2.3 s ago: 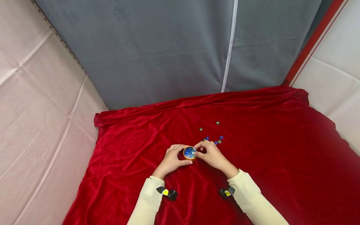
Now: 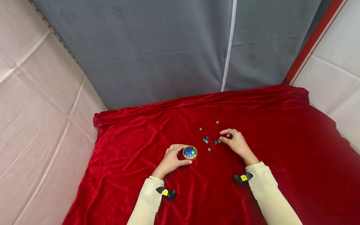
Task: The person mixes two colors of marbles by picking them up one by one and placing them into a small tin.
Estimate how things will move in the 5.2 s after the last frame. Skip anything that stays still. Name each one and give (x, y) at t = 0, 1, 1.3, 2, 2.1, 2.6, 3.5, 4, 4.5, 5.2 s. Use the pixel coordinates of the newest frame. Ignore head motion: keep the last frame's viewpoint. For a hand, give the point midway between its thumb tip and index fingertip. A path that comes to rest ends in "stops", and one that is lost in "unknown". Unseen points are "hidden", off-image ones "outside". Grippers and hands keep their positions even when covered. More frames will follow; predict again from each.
blue glass marble: (221, 137) (221, 137) (222, 137) (222, 135) (222, 135) (216, 134) (193, 147) (194, 149) hidden hidden
right hand: (222, 137) (223, 138) (223, 138) (223, 136) (223, 136) (216, 137) (193, 150) (193, 152) (192, 154) (202, 145)

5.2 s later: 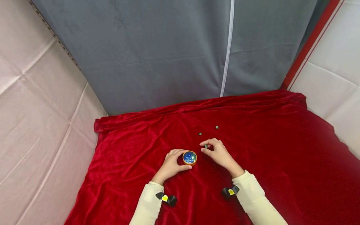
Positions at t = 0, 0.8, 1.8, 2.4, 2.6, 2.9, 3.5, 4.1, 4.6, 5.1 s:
green glass marble: (219, 146) (219, 146) (219, 146) (220, 146) (220, 146) (220, 145) (219, 143) (211, 144) (198, 152) (194, 156)
right hand: (201, 149) (217, 143) (220, 146) (220, 147) (221, 147) (221, 146) (220, 144) (212, 146) (198, 154) (193, 158)

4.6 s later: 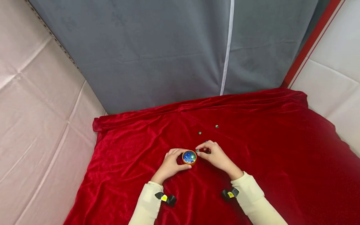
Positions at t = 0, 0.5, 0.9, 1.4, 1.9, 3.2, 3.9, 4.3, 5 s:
blue glass marble: (215, 147) (215, 147) (215, 147) hidden hidden (215, 145) (216, 146) (215, 145) (208, 146)
right hand: (197, 153) (192, 158) (193, 158) (201, 150) (210, 145) (216, 147) (216, 147) (216, 147) (208, 148)

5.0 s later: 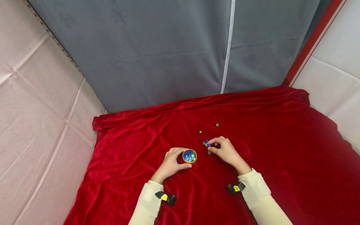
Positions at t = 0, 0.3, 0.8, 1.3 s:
blue glass marble: (209, 146) (201, 150) (193, 154) hidden
right hand: (209, 148) (200, 152) (193, 157) unknown

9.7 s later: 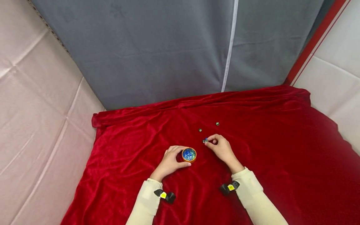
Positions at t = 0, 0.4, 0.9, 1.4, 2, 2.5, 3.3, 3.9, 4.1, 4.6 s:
green glass marble: (206, 141) (204, 141) (194, 149) (191, 155) hidden hidden hidden hidden hidden hidden
right hand: (207, 143) (205, 143) (194, 152) (189, 158) (191, 155) (203, 142) (207, 141) stops

